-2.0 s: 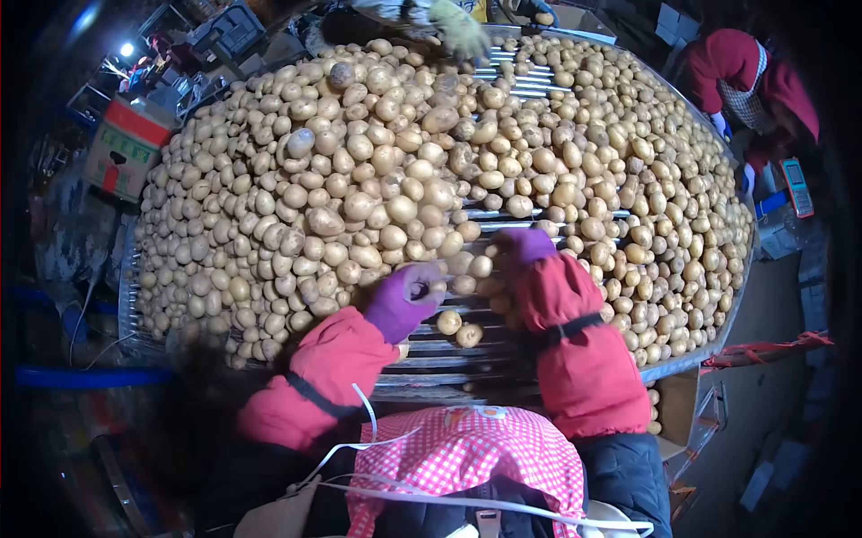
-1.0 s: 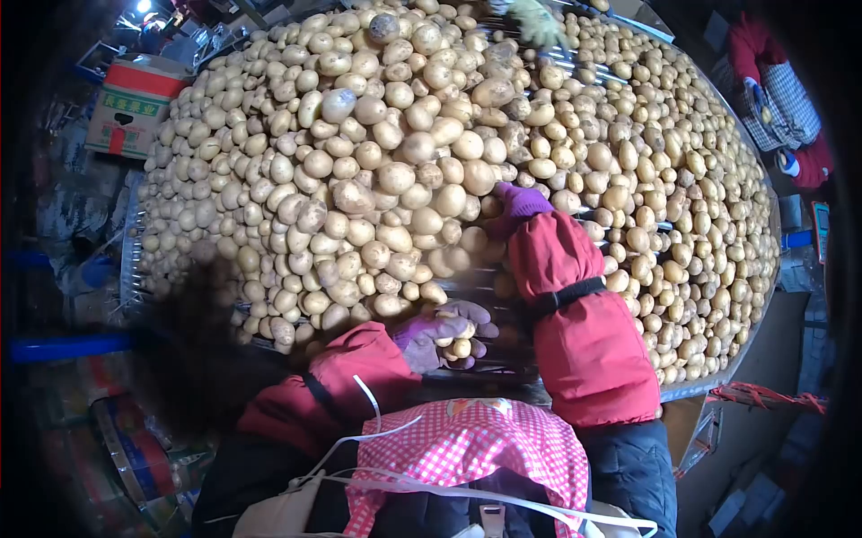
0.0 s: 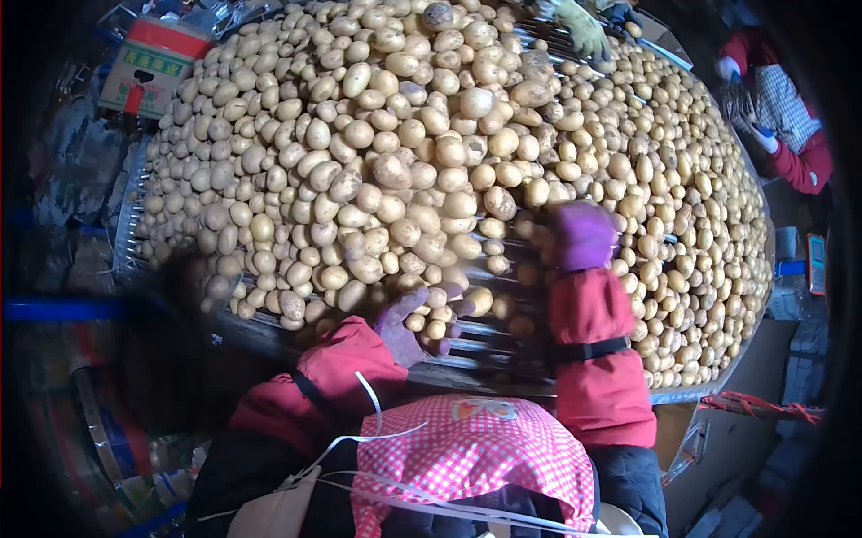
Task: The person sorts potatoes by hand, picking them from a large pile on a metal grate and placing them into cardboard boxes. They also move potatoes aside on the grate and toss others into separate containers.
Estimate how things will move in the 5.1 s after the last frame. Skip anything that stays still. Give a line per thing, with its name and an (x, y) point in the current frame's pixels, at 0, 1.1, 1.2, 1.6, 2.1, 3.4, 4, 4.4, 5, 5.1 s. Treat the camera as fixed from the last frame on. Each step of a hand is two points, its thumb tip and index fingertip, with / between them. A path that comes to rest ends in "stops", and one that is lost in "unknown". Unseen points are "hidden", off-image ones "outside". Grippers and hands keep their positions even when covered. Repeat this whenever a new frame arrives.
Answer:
handful of small potatoes: (431, 317) (450, 321) (450, 324) (431, 334) (430, 334) (634, 364) (672, 439) (678, 505) hidden hidden
left hand: (417, 286)/(456, 293) (439, 282)/(468, 296) (445, 291)/(470, 302) (435, 323)/(452, 319) (429, 317)/(448, 316) (651, 393)/(667, 361) (668, 458)/(690, 444) (639, 428)/(668, 397) (555, 295)/(573, 267) (552, 295)/(571, 266)
right hand: (546, 242)/(556, 226) (556, 227)/(559, 209) (591, 225)/(595, 205) (472, 264)/(478, 247) (577, 261)/(574, 237) (649, 350)/(641, 332) (678, 432)/(682, 418) (686, 513)/(685, 510) (687, 388)/(701, 375) (653, 345)/(665, 321)

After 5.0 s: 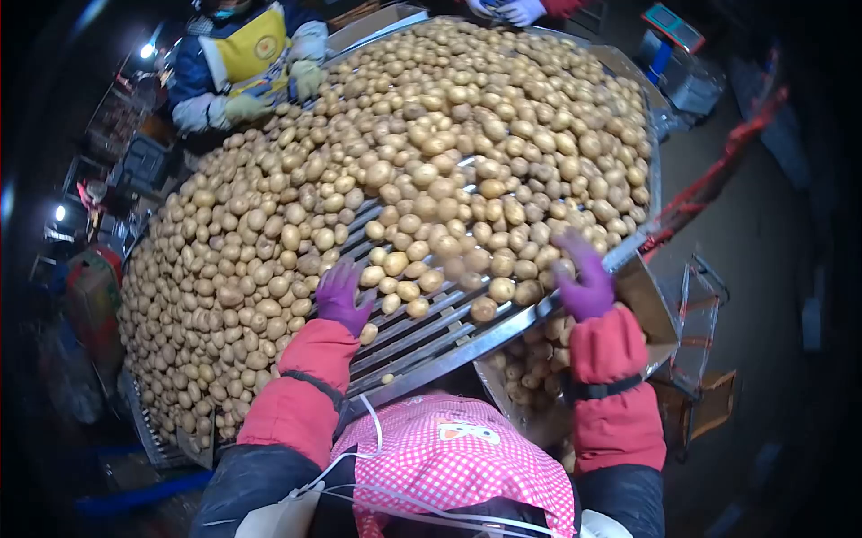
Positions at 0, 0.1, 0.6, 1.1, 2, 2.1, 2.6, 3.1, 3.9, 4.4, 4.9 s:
handful of small potatoes: hidden hidden hidden hidden hidden hidden hidden hidden (502, 196) (524, 249) (530, 245)
left hand: (371, 294)/(361, 265) (368, 295)/(359, 266) (360, 289)/(354, 264) (362, 289)/(356, 262) (365, 289)/(356, 262) (365, 291)/(357, 264) (363, 288)/(354, 258) (412, 230)/(415, 225) (406, 216)/(406, 202) (463, 159)/(474, 148) (480, 156)/(473, 148)
right hand: (557, 263)/(560, 239) (472, 262)/(465, 234) (468, 142)/(468, 132) (466, 210)/(458, 194) (461, 196)/(458, 178) (451, 202)/(451, 187) (445, 188)/(449, 170) (447, 168)/(461, 163) (508, 191)/(508, 181) (515, 255)/(523, 238) (523, 249)/(532, 232)

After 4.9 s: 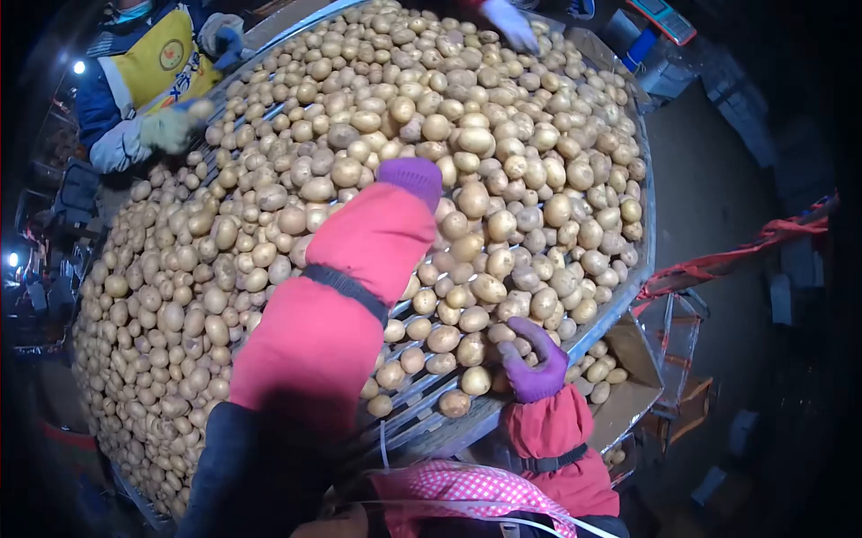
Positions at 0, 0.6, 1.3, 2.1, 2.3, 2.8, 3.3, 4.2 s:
handful of small potatoes: (512, 342) (528, 341) (419, 387) (570, 506) outside (581, 534) (683, 400) hidden
brown potato: hidden hidden hidden (483, 443) (510, 460) (543, 500) hidden hidden
left hand: (437, 194)/(426, 182) (440, 235)/(435, 224) (360, 379)/(382, 347) (470, 438)/(491, 432) (510, 451)/(517, 451) (553, 493)/(543, 493) (381, 407)/(398, 379) (293, 372)/(280, 345)
right hand: (504, 347)/(514, 323) (522, 342)/(527, 318) (433, 366)/(403, 351) (598, 495)/(582, 490) outside outside/(600, 519) (702, 397)/(694, 392) (491, 219)/(493, 195)

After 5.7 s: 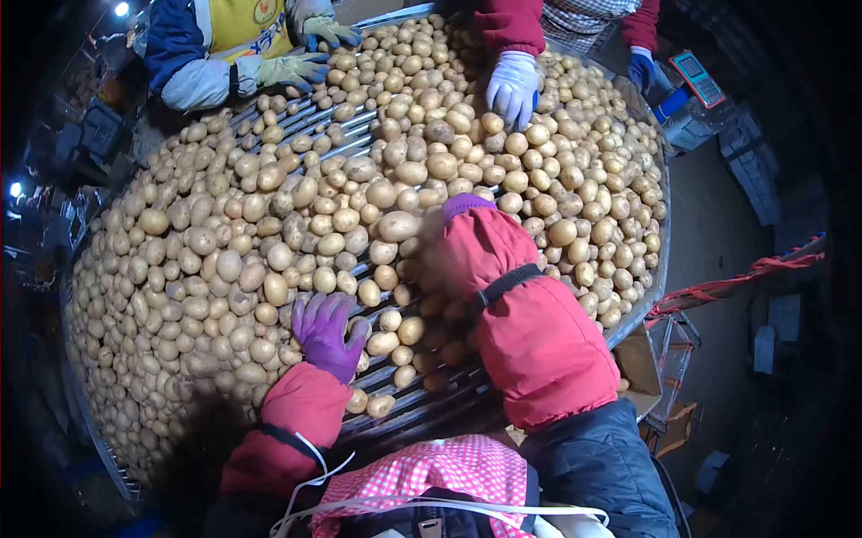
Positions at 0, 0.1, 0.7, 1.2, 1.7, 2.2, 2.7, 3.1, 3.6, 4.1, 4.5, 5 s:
left hand: (364, 325)/(352, 299) (362, 325)/(355, 300) (362, 319)/(358, 301) (361, 313)/(358, 297) (364, 311)/(361, 297) (363, 311)/(359, 295) (510, 297)/(513, 269) (503, 292)/(500, 275) (605, 436)/(619, 406) (393, 384)/(377, 356) (365, 366)/(348, 339) (370, 277)/(332, 222)
right hand: (454, 252)/(451, 236) (452, 245)/(451, 229) (699, 356)/(706, 355) (496, 236)/(507, 229) (700, 351)/(700, 349) (535, 265)/(535, 257) (538, 266)/(543, 261) (672, 353)/(678, 342) (613, 412)/(605, 394) (586, 318)/(595, 302) (565, 281)/(567, 275) (556, 296)/(563, 280)

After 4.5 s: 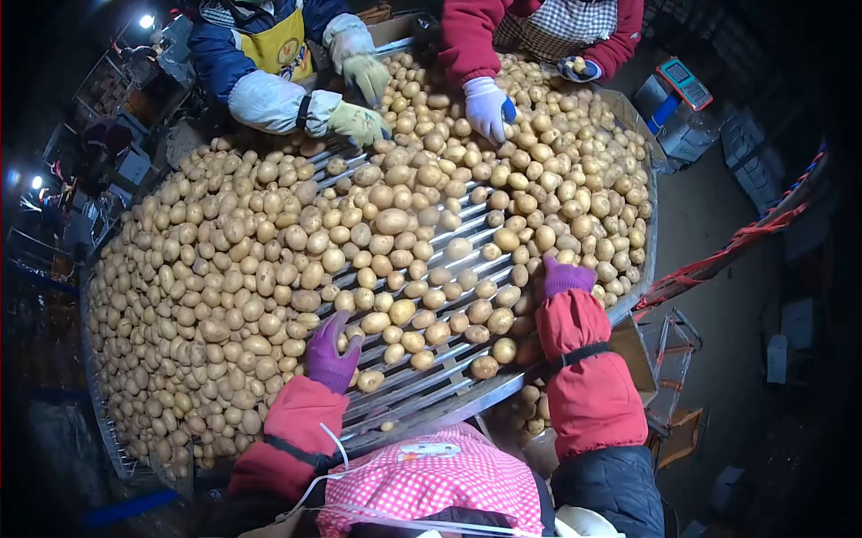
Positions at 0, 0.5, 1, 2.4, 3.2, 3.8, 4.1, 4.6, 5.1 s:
small brown potato: hidden hidden (562, 294) (579, 302) (580, 530) hidden hidden hidden hidden
left hand: (357, 338)/(344, 313) (367, 262)/(337, 216) (418, 224)/(386, 175) (424, 344)/(426, 308) (439, 347)/(432, 298) (239, 389)/(213, 359) (211, 425)/(189, 404) (252, 420)/(217, 399) (217, 396)/(176, 376)
right hand: (545, 272)/(549, 268) (537, 285)/(544, 272) (552, 302)/(566, 282) (565, 309)/(590, 286) (590, 534)/(583, 523) (554, 455)/(565, 443) (435, 380)/(423, 357) (488, 270)/(484, 252) (246, 391)/(227, 380)

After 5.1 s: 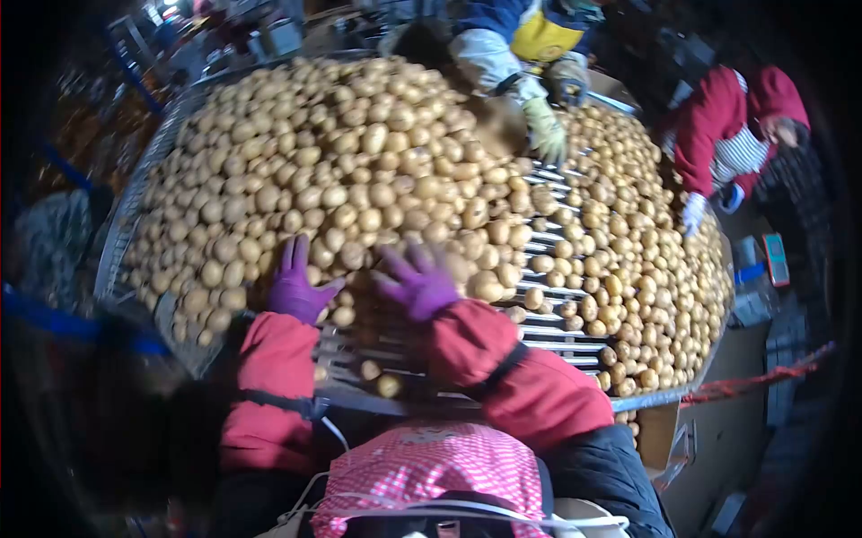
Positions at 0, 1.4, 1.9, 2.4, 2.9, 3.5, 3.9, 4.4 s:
oval yellow potato: hidden hidden hidden (692, 291) (677, 482) hidden hidden hidden
left hand: (339, 284)/(302, 235) (555, 277)/(562, 244) (550, 274)/(558, 247) (554, 274)/(553, 234) (561, 275)/(559, 234) (551, 280)/(558, 238) (451, 359)/(480, 328) (537, 276)/(559, 259)
right hand: (396, 298)/(375, 275) (600, 220)/(598, 211) (609, 215)/(609, 209) (698, 299)/(695, 276) (684, 490)/(673, 475) (647, 475)/(644, 465) (598, 341)/(607, 312) (649, 317)/(636, 303)

